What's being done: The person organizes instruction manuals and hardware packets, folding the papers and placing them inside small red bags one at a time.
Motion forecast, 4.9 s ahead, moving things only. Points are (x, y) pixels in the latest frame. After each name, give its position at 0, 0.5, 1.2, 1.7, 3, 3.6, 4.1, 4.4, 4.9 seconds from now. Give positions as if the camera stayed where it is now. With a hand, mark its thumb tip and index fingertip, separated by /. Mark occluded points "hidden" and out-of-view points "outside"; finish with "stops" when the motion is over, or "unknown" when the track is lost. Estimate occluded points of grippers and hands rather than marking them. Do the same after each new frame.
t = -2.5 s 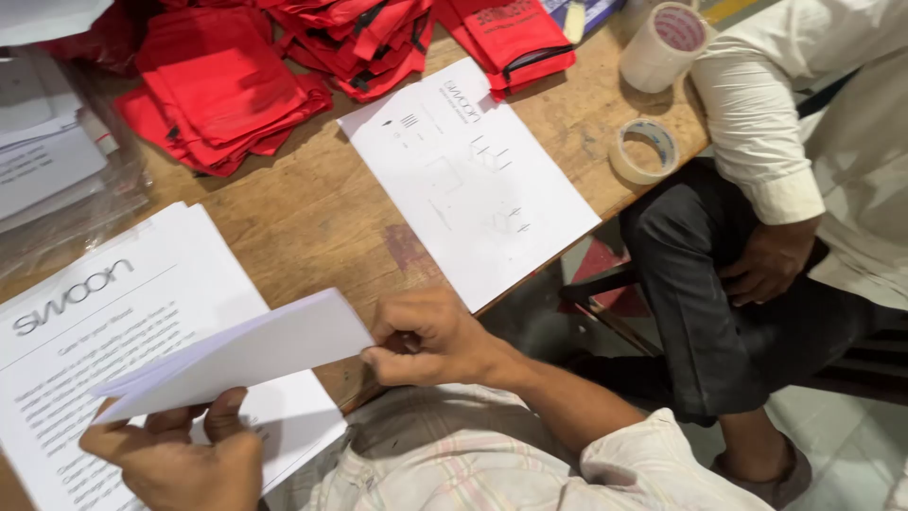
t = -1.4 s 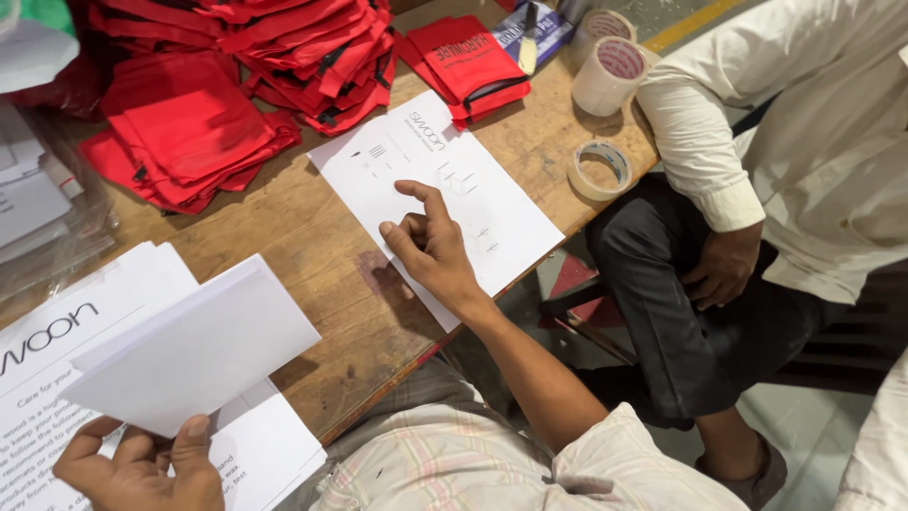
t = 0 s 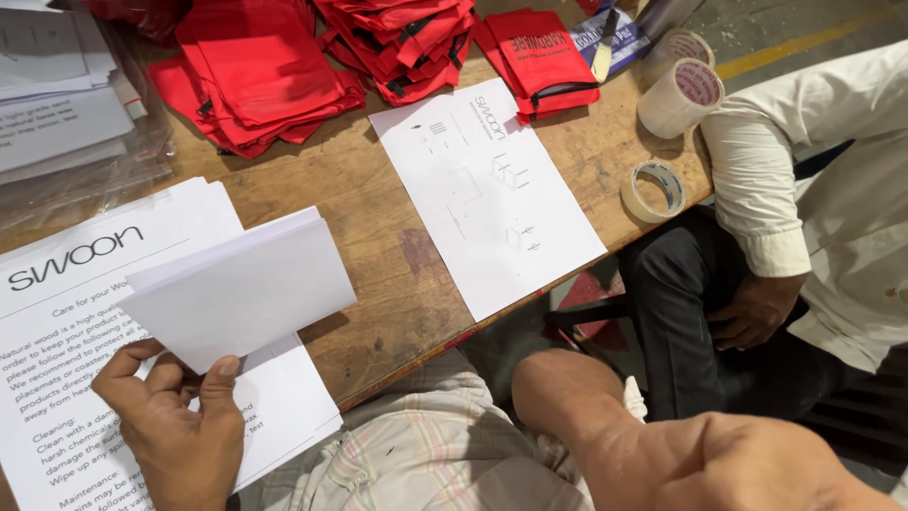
folded white paper: (241, 291) (230, 292) (230, 291) (259, 310) (74, 358) (331, 261) (376, 225) (333, 226) (319, 189)
red hardware zip pouch: (258, 60) (258, 60) (258, 60) (258, 60) (254, 294) (152, 323) (198, 285) (205, 294) (226, 274)
left hand: (228, 364)/(154, 351) (224, 364)/(151, 353) (216, 364)/(138, 350) (231, 369)/(193, 350) (96, 415)/(63, 407) (297, 349)/(272, 327) (299, 297)/(292, 285) (300, 291)/(289, 297) (295, 361)/(286, 370)

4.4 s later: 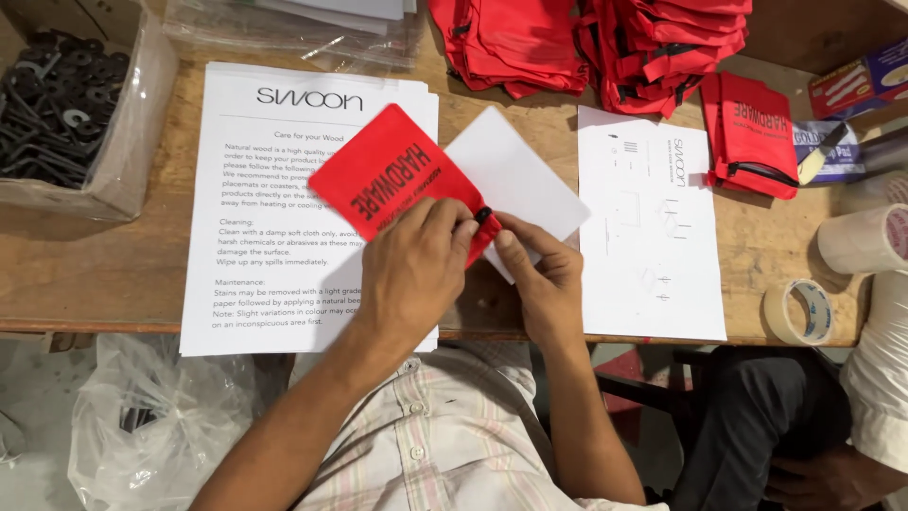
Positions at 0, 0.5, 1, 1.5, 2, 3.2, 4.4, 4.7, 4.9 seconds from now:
folded white paper: (521, 182) (534, 142) (558, 184) (494, 262) (483, 273) (471, 293) (511, 272) (510, 267) hidden
red hardware zip pouch: (400, 182) (429, 174) (375, 194) (365, 182) (356, 178) (370, 175) (450, 201) (457, 200) (455, 193)
left hand: (473, 222)/(460, 221) (438, 277)/(426, 281) (434, 254)/(416, 240) (426, 235)/(412, 240) (437, 216)/(423, 218) (452, 205)/(442, 205) (482, 271)/(507, 243) (474, 272)/(502, 238) (490, 277)/(509, 250)
right hand: (501, 239)/(494, 218) (528, 180)/(510, 181) (539, 214)/(540, 203) (481, 302)/(477, 280) (466, 315)/(455, 296) (473, 233)/(469, 212) (497, 274)/(504, 276) (493, 292)/(490, 270) (490, 279)/(497, 272)

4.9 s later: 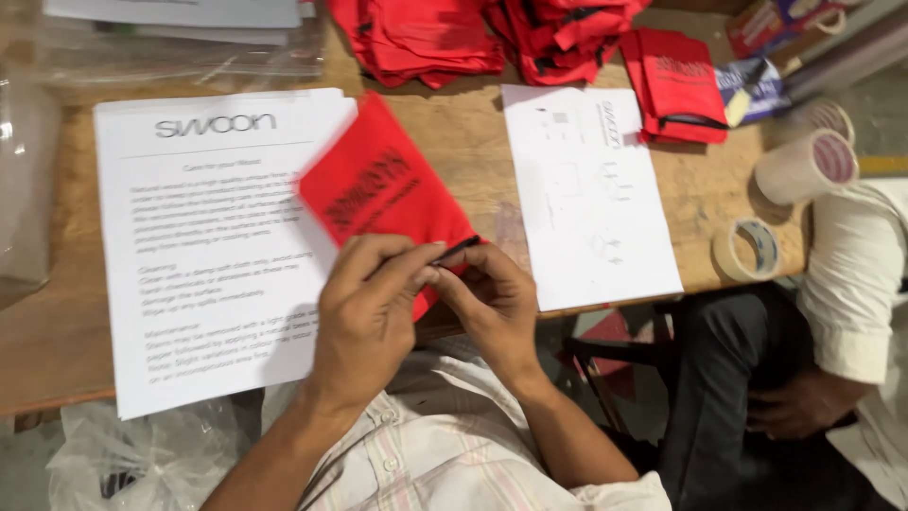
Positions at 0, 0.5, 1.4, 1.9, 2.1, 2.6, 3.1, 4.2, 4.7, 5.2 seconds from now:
red hardware zip pouch: (383, 196) (590, 111) (656, 106) stops
Swoon wood care sheet: (227, 248) (227, 248) (241, 250) (241, 245) (241, 245) (245, 242) (261, 277) (412, 363) (331, 358) (340, 270)
Swoon assembly diagram sheet: (590, 196) (590, 196) (590, 196) (590, 196) (562, 184) (572, 201) (532, 229) (276, 279) (294, 266) (296, 280)
left hand: (428, 275)/(440, 246) (443, 331)/(450, 296) (317, 369)/(335, 322) (342, 369)/(333, 320) (343, 381)/(341, 322) (311, 346)/(309, 306) (283, 397)/(310, 388) (211, 397)/(233, 416) (165, 375)/(189, 333) (196, 320)/(137, 274)
right hand: (440, 276)/(446, 268) (630, 198)/(665, 165) (607, 317)/(623, 256) (565, 322)/(562, 253) (571, 308)/(557, 262) (592, 284)/(601, 263) (582, 296)/(590, 298) (492, 280)/(455, 255) (521, 333)/(487, 300) (516, 326)/(473, 300)

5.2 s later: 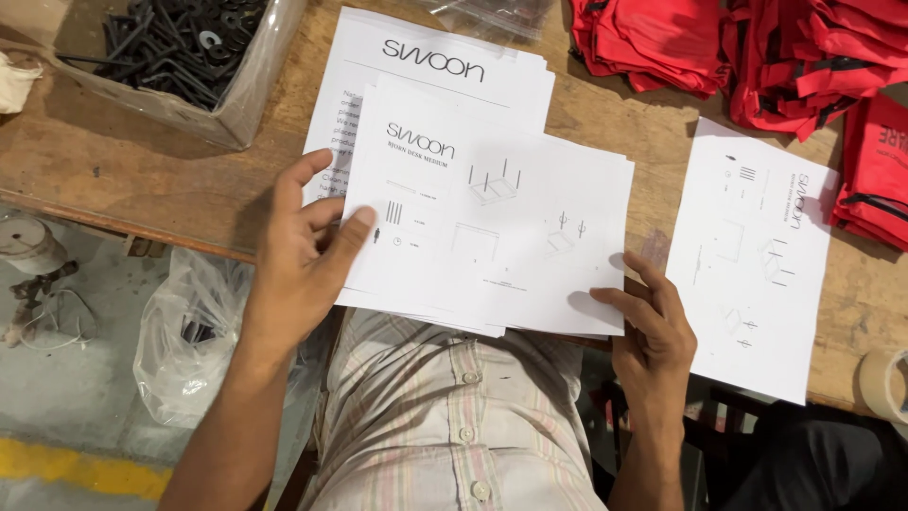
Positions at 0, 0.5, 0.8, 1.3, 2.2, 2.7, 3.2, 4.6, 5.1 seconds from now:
Swoon wood care sheet: (485, 220) (521, 113) (548, 234) (555, 142) (538, 174) (539, 177) (540, 184) (482, 187) (479, 189)
Swoon assembly diagram sheet: (485, 213) (521, 113) (542, 271) (553, 145) (537, 174) (539, 177) (540, 184) (482, 188) (479, 189)
left hand: (369, 216)/(332, 158) (373, 195)/(341, 162) (387, 160)/(352, 117) (407, 150)/(368, 125) (398, 116)/(401, 93) (396, 119)/(395, 93) (399, 122)/(400, 97) (401, 121)/(400, 97) (394, 117)/(398, 100)
right hand: (629, 338)/(598, 296) (639, 221)/(698, 176) (704, 176)/(735, 139) (658, 189)/(706, 128) (673, 196)/(671, 163) (705, 206)/(731, 172) (670, 242)/(735, 183) (526, 282)/(479, 234) (521, 281)/(475, 237)

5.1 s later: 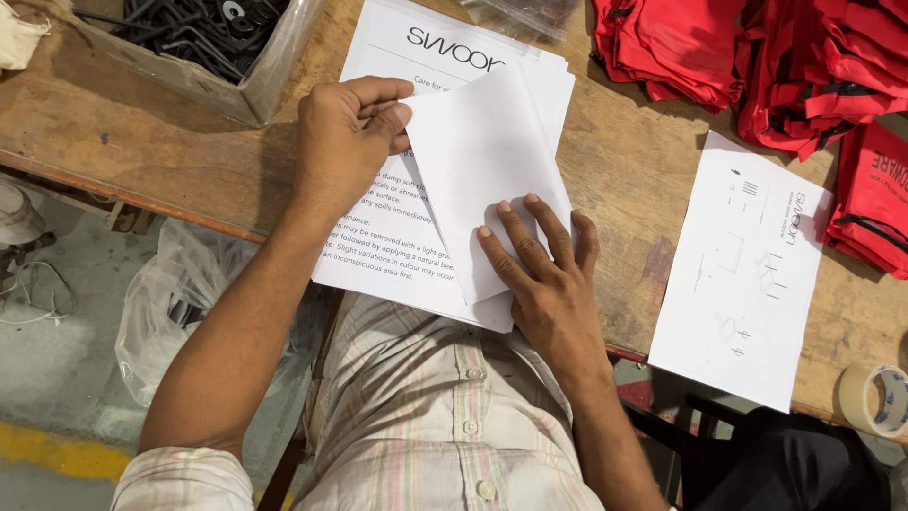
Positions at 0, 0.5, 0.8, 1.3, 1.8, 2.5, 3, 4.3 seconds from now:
Swoon wood care sheet: (487, 185) (486, 186) (491, 190) (487, 194) (485, 202) (493, 200) (490, 204) (577, 245)
Swoon assembly diagram sheet: (487, 185) (486, 186) (491, 190) (487, 194) (485, 202) (493, 200) (490, 204) (577, 245)
left hand: (406, 107)/(411, 89) (411, 106)/(413, 92) (405, 103)/(412, 80) (426, 132)/(434, 117) (424, 146)/(474, 125) (423, 152)/(472, 131) (421, 151)/(473, 129) (459, 186)/(491, 188)
right hand: (521, 280)/(480, 233) (492, 206)/(493, 129) (464, 172)/(493, 88) (492, 141)/(506, 97) (486, 141)/(515, 81) (546, 252)/(575, 206) (560, 230)/(576, 214) (644, 208)/(634, 208)

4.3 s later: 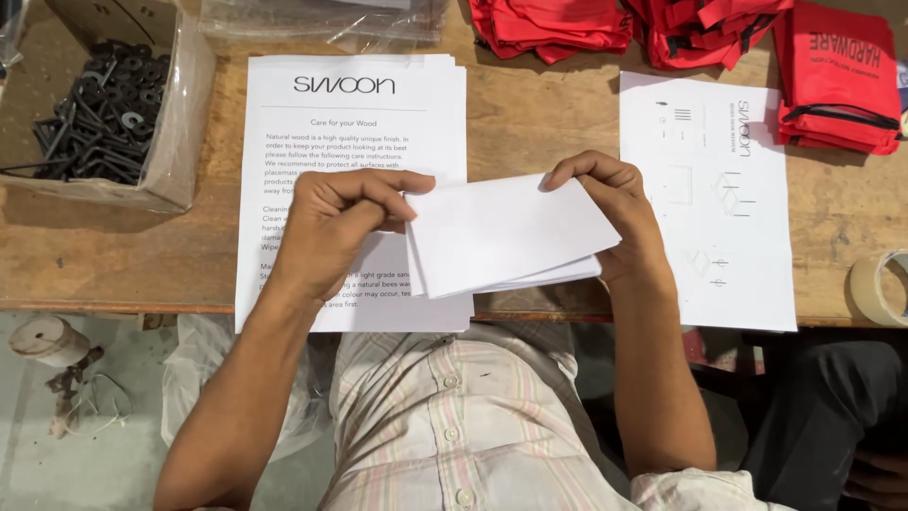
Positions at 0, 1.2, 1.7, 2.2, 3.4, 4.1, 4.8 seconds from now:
Swoon wood care sheet: (511, 234) (524, 266) (534, 278) (539, 283) (522, 308) (590, 306) (419, 228)
Swoon assembly diagram sheet: (511, 234) (524, 266) (534, 278) (539, 283) (522, 308) (590, 306) (419, 228)
left hand: (384, 213)/(408, 207) (472, 256)/(462, 231) (476, 274)/(475, 242) (460, 282)/(480, 247) (474, 297)/(476, 286) (510, 342)/(506, 333) (376, 270)/(376, 268)
right hand: (568, 179)/(556, 182) (523, 228)/(537, 205) (535, 235)/(547, 221) (550, 242)/(561, 239) (604, 279)/(594, 261) (592, 336)/(606, 289) (529, 11)/outside

